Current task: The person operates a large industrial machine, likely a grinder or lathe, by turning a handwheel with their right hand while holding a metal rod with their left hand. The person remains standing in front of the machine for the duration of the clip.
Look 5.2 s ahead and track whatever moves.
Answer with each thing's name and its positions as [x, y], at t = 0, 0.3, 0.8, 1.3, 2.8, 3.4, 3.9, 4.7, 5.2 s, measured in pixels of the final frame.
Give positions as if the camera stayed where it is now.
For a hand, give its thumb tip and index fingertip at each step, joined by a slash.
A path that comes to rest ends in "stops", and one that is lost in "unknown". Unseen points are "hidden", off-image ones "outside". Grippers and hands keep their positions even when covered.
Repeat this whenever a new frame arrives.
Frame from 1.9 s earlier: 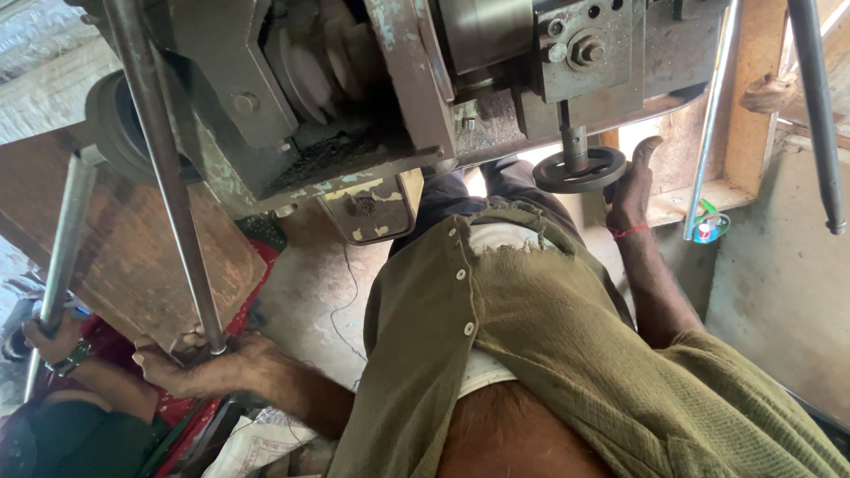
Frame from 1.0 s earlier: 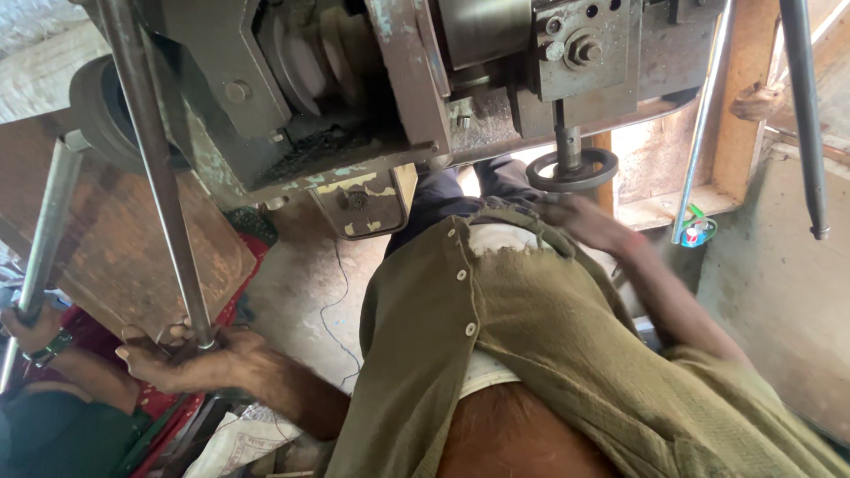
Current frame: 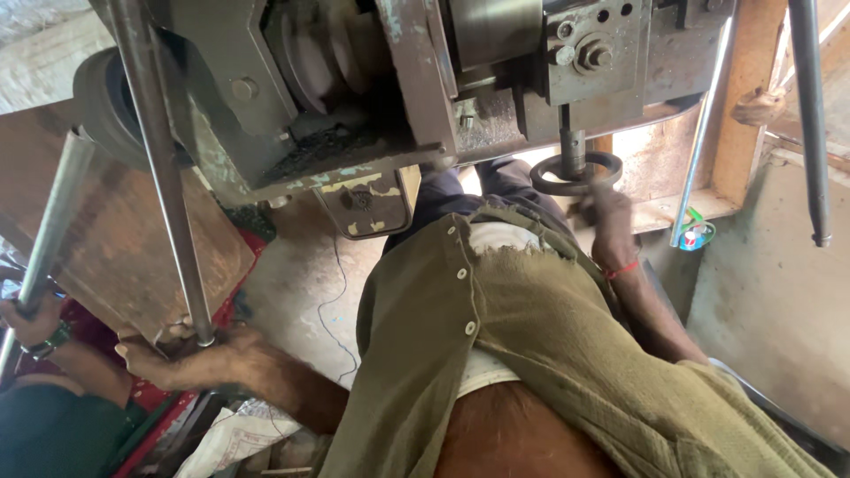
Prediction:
long steel lever rod: [162, 170] [170, 175] [169, 177] [171, 177] [175, 181] [178, 182] stops
left hand: [124, 356]/[122, 326] [131, 359]/[129, 328] [126, 355]/[125, 327] [129, 354]/[129, 325] [128, 354]/[129, 323] [132, 348]/[135, 324] [135, 355]/[137, 325] [123, 354]/[128, 327] [132, 350]/[139, 326]
right hand: [591, 177]/[577, 192] [659, 161]/[616, 194] [654, 162]/[592, 177] [601, 215]/[582, 212] [660, 158]/[600, 173] [587, 186]/[566, 192] [556, 217]/[543, 206] [551, 189]/[551, 178] [660, 158]/[601, 168]

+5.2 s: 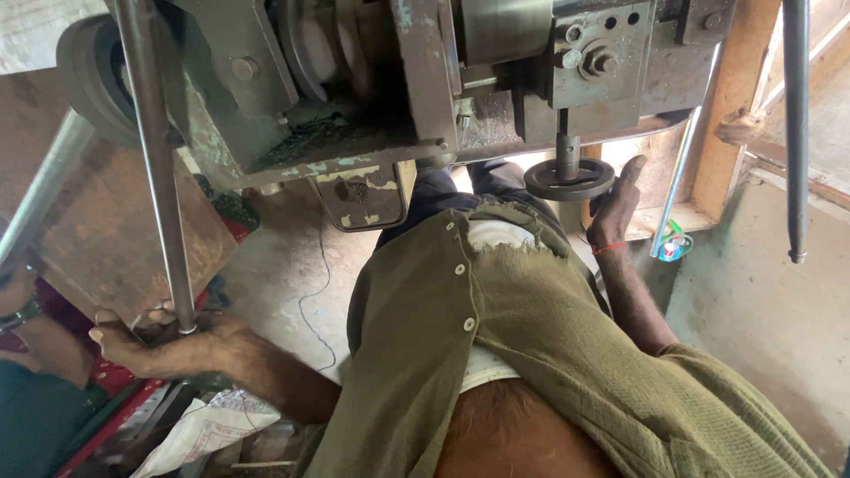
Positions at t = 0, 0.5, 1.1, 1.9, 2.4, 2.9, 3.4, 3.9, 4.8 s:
long steel lever rod: [159, 167] [153, 165] [155, 165] [171, 161] [188, 164] [158, 162] stops
left hand: [100, 339]/[108, 314] [92, 341]/[102, 313] [98, 338]/[107, 308] [161, 338]/[126, 339] [196, 319]/[153, 344] [101, 350]/[124, 335] [99, 341]/[104, 311] [99, 339]/[121, 320] [132, 330]/[95, 326]
right hand: [645, 162]/[588, 169] [636, 159]/[579, 164] [564, 212]/[543, 206] [548, 203]/[545, 190] [530, 187]/[530, 187] [573, 181]/[567, 169] [646, 163]/[592, 183] [648, 159]/[587, 169] [583, 217]/[564, 216]

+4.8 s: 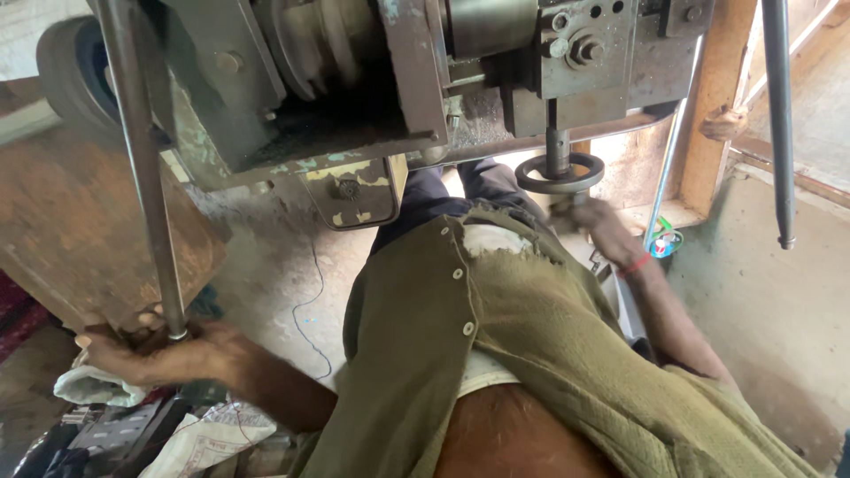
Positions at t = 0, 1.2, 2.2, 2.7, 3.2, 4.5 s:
long steel lever rod: [146, 169] [151, 172] [149, 171] [167, 170] [146, 169] [152, 166]
left hand: [118, 337]/[80, 334] [94, 352]/[92, 320] [97, 349]/[96, 315] [162, 339]/[134, 340] [90, 357]/[81, 323] [98, 352]/[97, 315]
right hand: [574, 213]/[555, 213] [630, 161]/[579, 164] [523, 181]/[517, 182] [553, 184]/[539, 171] [579, 190]/[569, 176] [532, 191]/[524, 194]

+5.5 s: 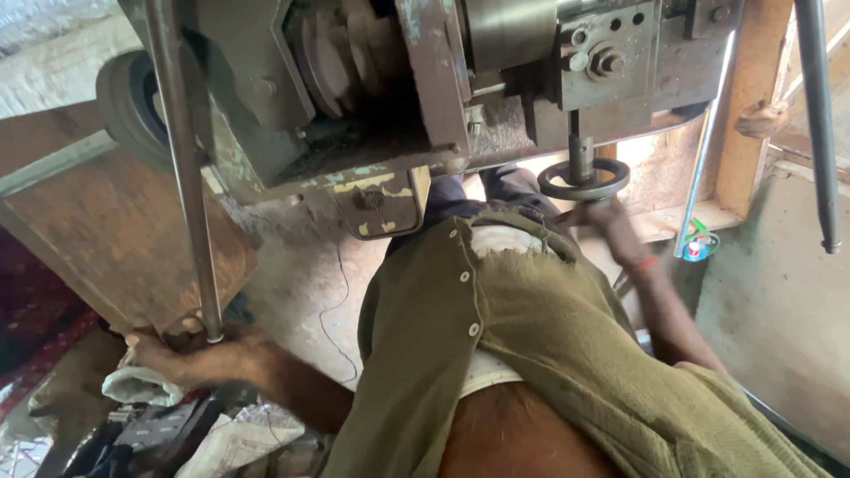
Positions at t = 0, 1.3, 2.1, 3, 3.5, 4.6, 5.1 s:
long steel lever rod: [187, 170] [189, 171] [203, 178] [199, 176] [197, 176] [199, 170] [189, 171]
left hand: [134, 342]/[133, 312] [139, 341]/[141, 315] [207, 332]/[170, 335] [148, 334]/[148, 315] [147, 339]/[143, 316] [185, 338]/[157, 323] [132, 338]/[144, 314]
right hand: [585, 203]/[574, 205] [653, 168]/[602, 170] [585, 185]/[573, 174] [660, 165]/[607, 168] [669, 153]/[601, 167] [580, 182]/[567, 178] [557, 186]/[555, 181]

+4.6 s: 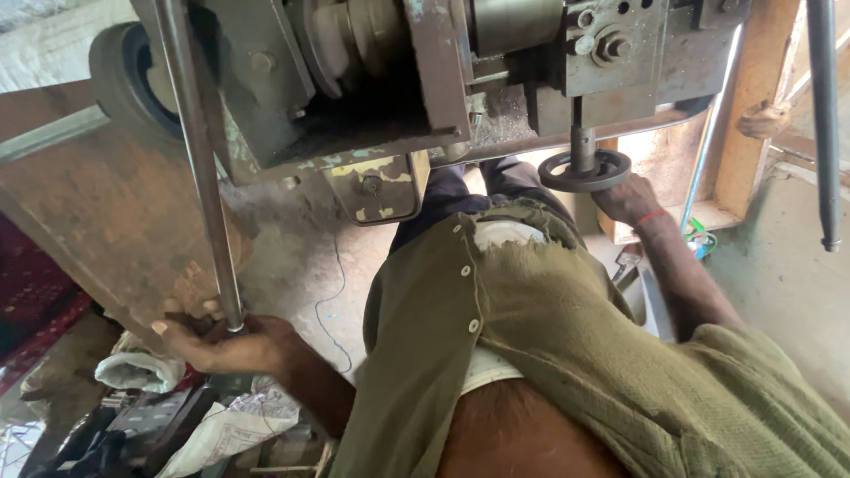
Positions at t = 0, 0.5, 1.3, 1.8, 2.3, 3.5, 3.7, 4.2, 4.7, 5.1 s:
long steel lever rod: [203, 165] [193, 166] [201, 165] [196, 165] [215, 166] [262, 165] [259, 164] [197, 154] [196, 148] [198, 158]
left hand: [188, 333]/[161, 317] [136, 332]/[147, 308] [148, 331]/[151, 312] [147, 331]/[150, 305] [192, 342]/[188, 314] [294, 311]/[265, 319] [290, 315]/[258, 323] [145, 354]/[149, 323] [144, 343]/[146, 314] [143, 344]/[145, 317]
right hand: [584, 181]/[571, 177] [561, 184]/[559, 179] [674, 147]/[607, 163] [585, 172]/[578, 170] [601, 190]/[599, 166] [564, 184]/[558, 181] [563, 182]/[561, 185] [545, 193]/[535, 168] [556, 197]/[557, 187] [674, 158]/[622, 183]

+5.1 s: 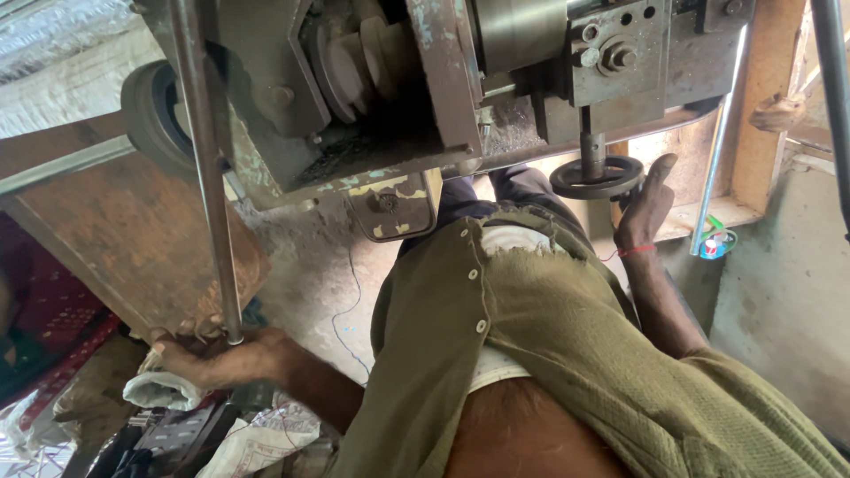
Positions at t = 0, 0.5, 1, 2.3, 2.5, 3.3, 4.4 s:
long steel lever rod: [209, 173] [209, 172] [214, 173] [209, 175] [210, 175] [211, 175] [236, 177]
left hand: [157, 352]/[159, 325] [159, 348]/[156, 324] [162, 353]/[157, 320] [162, 355]/[160, 320] [164, 350]/[163, 317] [163, 342]/[159, 317] [244, 316]/[203, 344]
right hand: [677, 161]/[626, 187] [679, 154]/[635, 190] [548, 196]/[551, 190] [560, 188]/[563, 182] [621, 178]/[595, 194] [678, 153]/[619, 175] [592, 184]/[582, 177]

